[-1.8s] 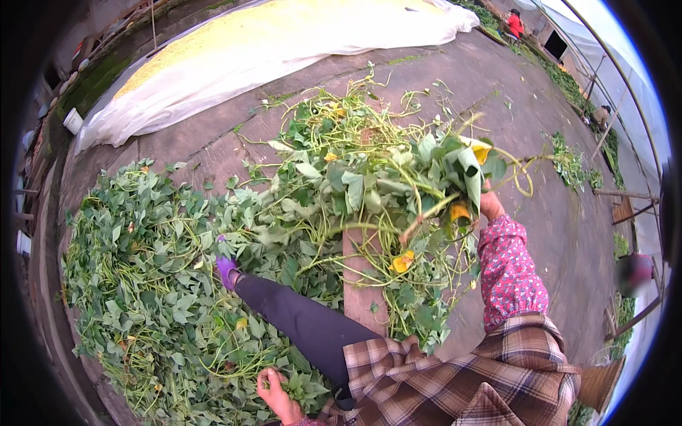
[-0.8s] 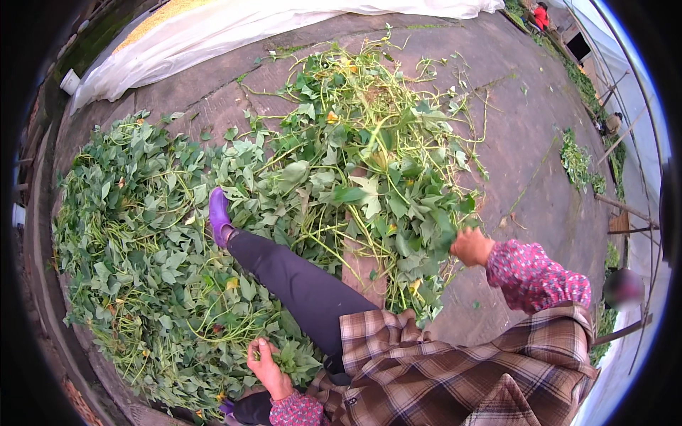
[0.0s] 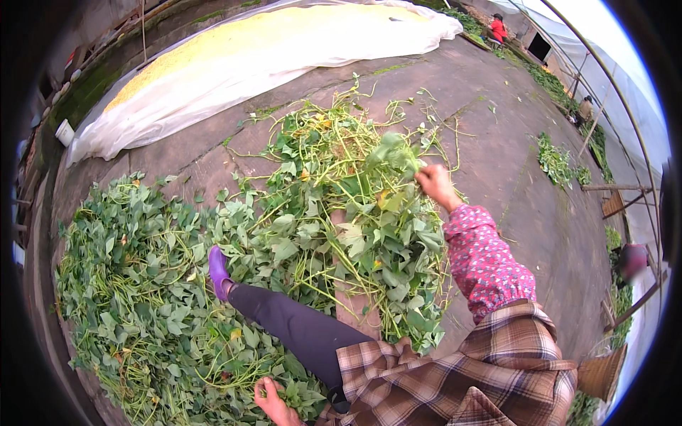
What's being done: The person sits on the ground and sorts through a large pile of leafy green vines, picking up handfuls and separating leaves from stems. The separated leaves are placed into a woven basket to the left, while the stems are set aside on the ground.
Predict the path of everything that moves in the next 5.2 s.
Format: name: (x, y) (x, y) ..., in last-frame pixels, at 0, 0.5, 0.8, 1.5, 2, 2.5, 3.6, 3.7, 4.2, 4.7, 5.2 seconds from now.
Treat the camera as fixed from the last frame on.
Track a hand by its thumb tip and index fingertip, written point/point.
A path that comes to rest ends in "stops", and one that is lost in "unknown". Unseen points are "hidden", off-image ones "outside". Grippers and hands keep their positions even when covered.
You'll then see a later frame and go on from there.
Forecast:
bunch of picked leafy shoots: (298, 397) (296, 402) (278, 387) (273, 342) (259, 348) (314, 379) (302, 399) (308, 394) (310, 395) (307, 376) (299, 362)
short leafy vine sprig: (396, 158) (304, 205) (293, 278) (299, 310) (311, 317) (334, 335) hidden hidden hidden hidden hidden
straight vine sprig with long leaf stalks: hidden hidden hidden hidden hidden hidden (304, 235) (309, 234) (287, 172) (270, 281) (272, 301)
left hand: (264, 380)/(267, 379) (262, 388)/(265, 389) (260, 371)/(258, 365) (287, 325)/(280, 320) (298, 332)/(295, 324) (285, 356)/(290, 356) (274, 381)/(275, 382) (278, 379)/(280, 380) (283, 374)/(284, 375) (281, 356)/(278, 349) (282, 337)/(277, 329)
right hand: (413, 178)/(412, 178) (351, 219)/(341, 215) (336, 267)/(329, 265) (324, 299)/(326, 303) (328, 310)/(329, 313) (335, 336)/(332, 334) (327, 234)/(323, 229) (328, 242)/(325, 233) (292, 150)/(289, 155) (270, 253)/(266, 259) (268, 299)/(266, 299)

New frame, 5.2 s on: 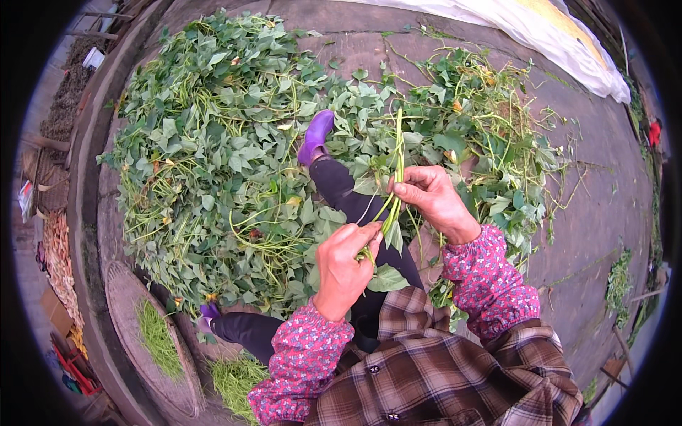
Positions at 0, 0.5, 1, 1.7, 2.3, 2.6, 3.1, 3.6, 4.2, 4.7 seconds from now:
bunch of picked leafy shoots: (373, 271) (374, 278) (313, 256) (310, 279) (317, 288) (317, 294) (328, 290) (336, 296) (362, 296) (345, 259)
straight vine sprig with long leaf stalks: (394, 194) (391, 204) (382, 213) (414, 209) hidden hidden hidden hidden hidden hidden
branching vine with broad leaves: hidden hidden hidden hidden hidden (447, 189) (476, 222) (501, 223) (463, 255) (440, 255)
left hand: (375, 235)/(377, 224) (373, 243)/(374, 230) (357, 252)/(367, 238) (269, 241)/(284, 250) (279, 251)/(289, 261) (281, 256)/(290, 267) (297, 252)/(304, 263) (316, 259)/(318, 267) (359, 262)/(358, 258) (409, 251)/(397, 246)
right hand: (394, 189)/(388, 188) (390, 197)/(385, 198) (381, 205)/(378, 208) (437, 191)/(427, 190) (441, 229)/(443, 213) (433, 219)/(425, 196) (497, 255)/(497, 239) (498, 263)/(493, 265) (476, 273)/(475, 267) (467, 274)/(467, 267)

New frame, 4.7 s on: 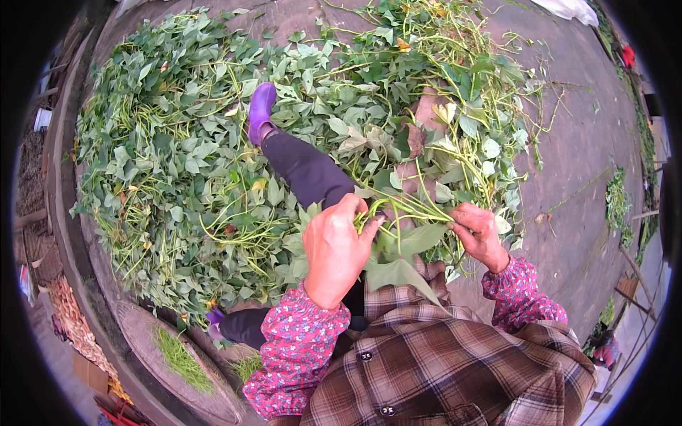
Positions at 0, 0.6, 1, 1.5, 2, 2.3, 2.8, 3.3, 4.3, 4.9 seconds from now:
bunch of picked leafy shoots: (306, 243) (307, 246) (319, 264) (310, 277) (329, 276) (324, 284) (340, 280) (357, 279) (324, 266) (308, 269)
branching vine with broad leaves: (413, 213) (411, 227) (515, 119) hidden hidden hidden hidden hidden hidden hidden
curved vine with pale leaves: hidden hidden (376, 149) (367, 153) (419, 155) (386, 196) (383, 197) (383, 205) (471, 174) hidden
left hand: (375, 217)/(359, 215) (366, 247)/(358, 240) (289, 242)/(290, 243) (278, 257)/(276, 254) (316, 247)/(316, 243) (310, 250)/(310, 245) (327, 244)/(322, 231) (348, 241)/(342, 229) (294, 239)/(297, 240) (256, 244)/(271, 252)
right hand: (451, 225)/(450, 217) (448, 235)/(446, 228) (541, 172)/(545, 163) (380, 176)/(378, 174) (474, 166)/(463, 162) (443, 188)/(433, 187) (444, 189)/(433, 191) (438, 196)/(427, 197) (533, 176)/(527, 173) (464, 95)/(468, 85)

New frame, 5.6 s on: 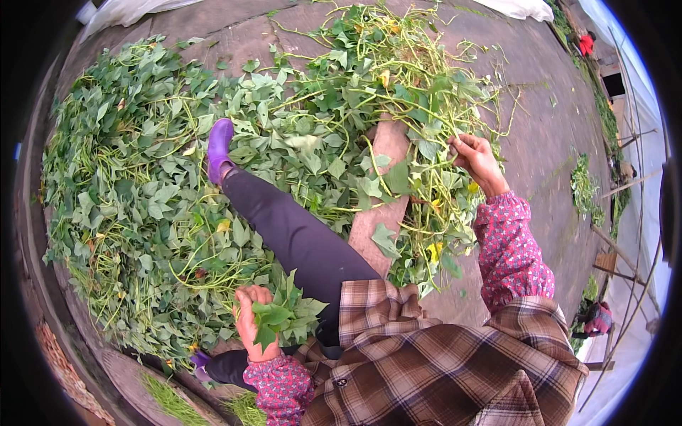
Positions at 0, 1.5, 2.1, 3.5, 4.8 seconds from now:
bunch of picked leafy shoots: (285, 315) (276, 292) (265, 275) (285, 305) (279, 322)
large tangle of vine stems: (410, 85) (396, 58) (404, 64) (456, 107) (445, 154)
left hand: (237, 288)/(250, 296) (251, 274)/(247, 270) (258, 280)/(245, 262) (250, 278)/(255, 279) (237, 302)/(248, 309)
right hand: (455, 140)/(448, 141) (356, 93)/(360, 85) (362, 79)/(393, 68) (518, 197)/(515, 182) (457, 184)/(458, 183)

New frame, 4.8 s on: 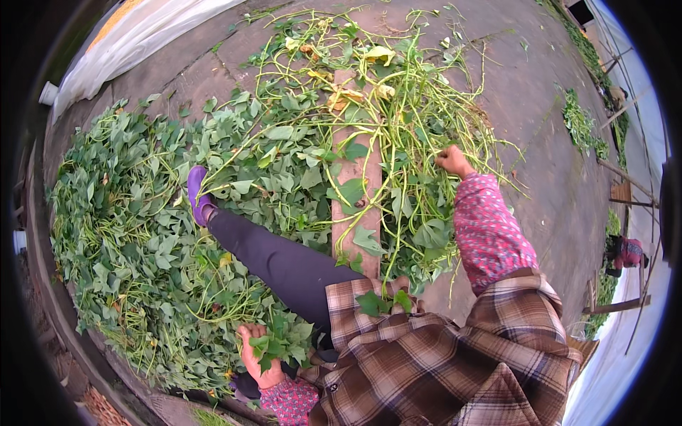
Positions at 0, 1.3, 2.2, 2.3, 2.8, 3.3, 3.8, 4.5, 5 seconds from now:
bunch of picked leafy shoots: (279, 341) (322, 314) (333, 307) (335, 307) (333, 321) (289, 331) (319, 316) (328, 329) (330, 318)
large tangle of vine stems: (410, 133) (396, 124) stops
long thick vine with leafy tip: hidden (319, 200) (318, 199) (314, 202) (395, 185) hidden hidden hidden hidden
curving vine with small leaves: (357, 218) (357, 218) (357, 218) (357, 218) (357, 218) (357, 218) (325, 235) (311, 255) (322, 251)
left hand: (238, 331)/(250, 335) (298, 285)/(299, 277) (304, 290)/(309, 283) (308, 292)/(311, 287) (306, 304)/(302, 292) (242, 314)/(258, 320) (297, 284)/(301, 282) (311, 296)/(319, 297) (305, 298)/(309, 295)
right hand: (430, 160)/(432, 158) (310, 209)/(320, 218) (305, 228)/(318, 237) (306, 233)/(318, 241) (399, 185)/(400, 183) (428, 123)/(433, 114) (334, 259)/(327, 252) (332, 279)/(319, 274) (334, 270)/(329, 265)

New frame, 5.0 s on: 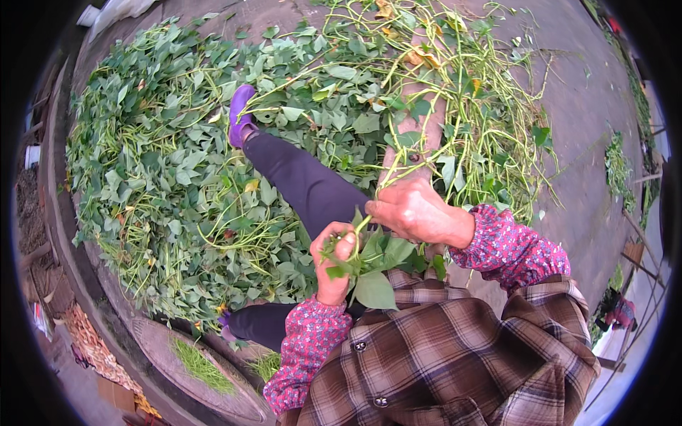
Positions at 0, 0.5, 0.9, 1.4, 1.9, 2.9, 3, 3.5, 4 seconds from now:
bunch of picked leafy shoots: (368, 264) (314, 261) (337, 255) (357, 243) (397, 256) (275, 244) (277, 249) (334, 260) (365, 275)
curving vine with small leaves: (382, 190) (395, 177) stops
leafy green vine shoot: hidden (467, 212) (461, 206) (431, 193) (415, 195) (524, 198) hidden hidden hidden
slender vine with dark leafy tip: (434, 224) (434, 224) (434, 224) (434, 224) (434, 224) (434, 224) (434, 224) (406, 215) (389, 212)
left hand: (348, 235)/(351, 234) (281, 233)/(286, 235) (319, 229)/(313, 231) (351, 214)/(351, 210) (402, 222)/(404, 216) (235, 231)/(243, 218) (240, 233)/(247, 225) (331, 231)/(332, 228) (377, 232)/(385, 232)
right hand: (389, 213)/(386, 205) (548, 141)/(549, 136) (461, 174)/(466, 176) (441, 171)/(439, 176) (420, 175)/(418, 178) (543, 170)/(545, 161) (524, 182)/(526, 171) (414, 201)/(409, 205) (396, 194)/(392, 201)

